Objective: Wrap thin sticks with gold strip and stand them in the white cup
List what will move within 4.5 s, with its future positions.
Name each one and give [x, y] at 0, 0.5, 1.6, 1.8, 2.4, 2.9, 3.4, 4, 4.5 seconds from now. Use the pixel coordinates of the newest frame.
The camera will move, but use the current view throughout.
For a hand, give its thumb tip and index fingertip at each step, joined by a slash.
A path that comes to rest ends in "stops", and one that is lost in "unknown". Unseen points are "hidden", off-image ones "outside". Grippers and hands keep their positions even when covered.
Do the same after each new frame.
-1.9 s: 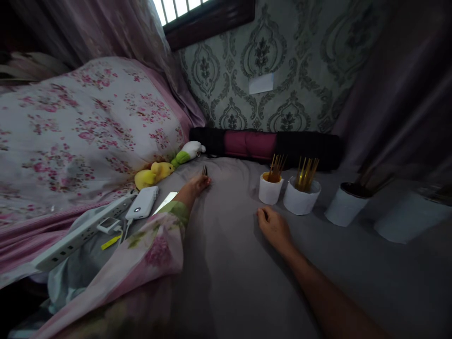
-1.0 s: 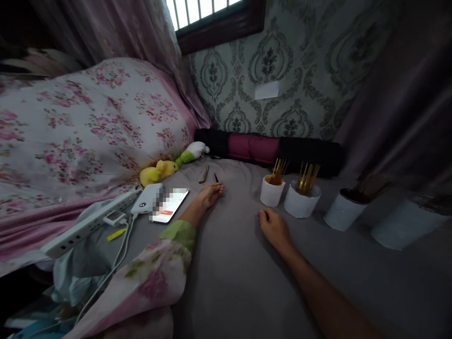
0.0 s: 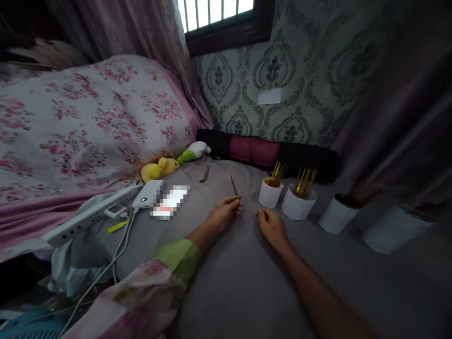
thin gold stick-like utensil: [234, 190] [238, 194] [253, 187] [256, 188] [260, 207] [263, 207] [264, 207] [268, 206] [271, 203]
left hand: [240, 202]/[242, 198] [245, 209]/[246, 205] [244, 211]/[250, 208] [244, 213]/[250, 208] [241, 219]/[250, 214] [242, 221]/[251, 217] [245, 219]/[252, 218] [248, 219]/[251, 220] [249, 219]/[255, 222]
right hand: [260, 211]/[256, 216] [262, 210]/[257, 216] [262, 207]/[257, 210] [260, 207]/[256, 209] [260, 207]/[256, 206] [260, 205]/[256, 209] [261, 205]/[256, 209] [264, 205]/[260, 208] [265, 204]/[261, 209]

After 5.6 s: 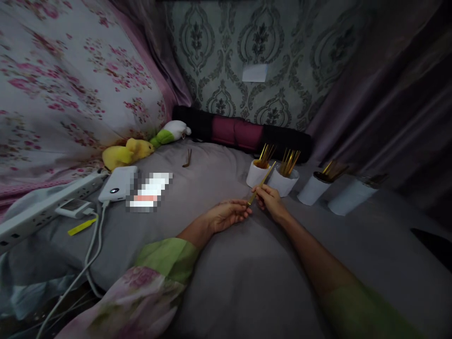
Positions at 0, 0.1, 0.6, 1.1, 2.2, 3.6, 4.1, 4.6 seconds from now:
thin gold stick-like utensil: [261, 185] [261, 184] [259, 185] [259, 186] [264, 186] [277, 173] [289, 156] hidden
right hand: [256, 188]/[253, 192] [256, 188]/[253, 192] [257, 184]/[253, 188] [266, 173]/[262, 178] [280, 160]/[276, 169] [300, 150]/[297, 159] [320, 130]/[311, 138] unknown

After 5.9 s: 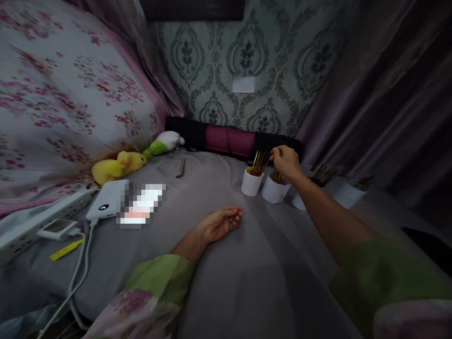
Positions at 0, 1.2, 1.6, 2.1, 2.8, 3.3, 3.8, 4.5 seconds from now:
right hand: [275, 150]/[270, 154] [269, 149]/[265, 153] [260, 153]/[257, 157] [261, 153]/[257, 158] [262, 153]/[258, 158] [265, 159]/[260, 163] [252, 177]/[249, 184] [247, 196]/[244, 204]

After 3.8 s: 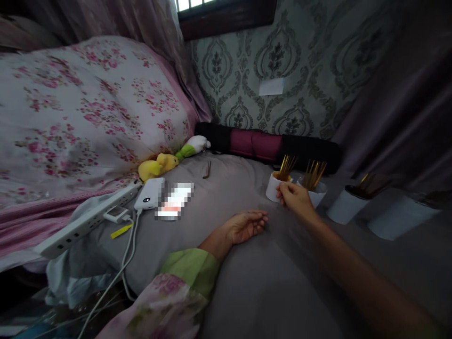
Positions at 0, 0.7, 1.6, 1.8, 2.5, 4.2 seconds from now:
left hand: [262, 217]/[267, 214] [261, 214]/[264, 213] [234, 186]/[235, 187] [228, 181]/[229, 183] [205, 175]/[205, 176] unknown
right hand: [280, 183]/[276, 190] [274, 202]/[269, 211] [276, 205]/[270, 214] stops

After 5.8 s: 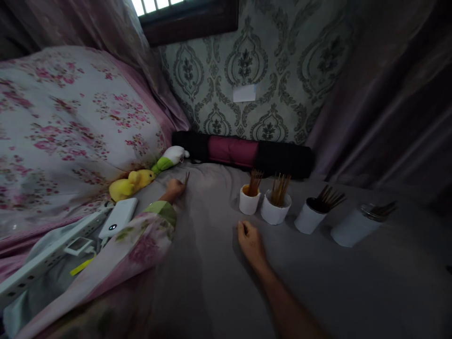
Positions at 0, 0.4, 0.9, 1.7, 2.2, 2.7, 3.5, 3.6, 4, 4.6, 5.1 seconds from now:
thin gold stick-like utensil: [186, 180] hidden hidden [193, 183] [202, 190] [214, 197] [222, 200] [222, 198] [231, 197] [245, 204] [246, 213]
right hand: [240, 223]/[238, 233] [240, 223]/[238, 232] [240, 223]/[237, 232] [239, 222]/[237, 232] [239, 222]/[236, 231] [240, 222]/[237, 230] [241, 221]/[237, 227] [242, 221]/[237, 226] [243, 219]/[239, 222] [244, 218]/[239, 217] [243, 218]/[241, 218]

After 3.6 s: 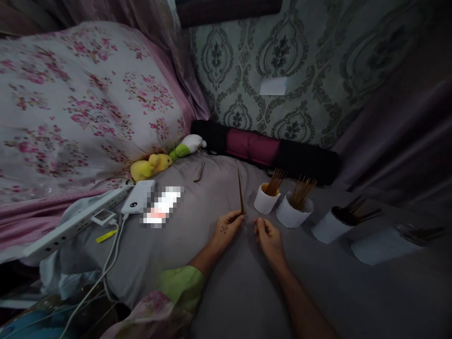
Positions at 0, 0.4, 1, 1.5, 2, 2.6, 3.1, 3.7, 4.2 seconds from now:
thin gold stick-like utensil: [241, 193] [250, 193] [265, 202] [264, 212] [264, 215] [265, 215] [267, 214] [270, 215] [268, 218]
left hand: [245, 217]/[247, 213] [245, 219]/[250, 216] [247, 226]/[255, 221] [248, 229]/[256, 228] [249, 231]/[255, 231] [252, 233]/[255, 231] [254, 235]/[256, 227] [255, 235]/[257, 226] [256, 239]/[258, 230]
right hand: [259, 219]/[253, 223] [262, 218]/[255, 220] [264, 217]/[257, 215] [262, 217]/[258, 217] [261, 218]/[259, 218] [263, 217]/[259, 219] [264, 218]/[261, 219] [266, 217]/[263, 219] [268, 217]/[264, 217]

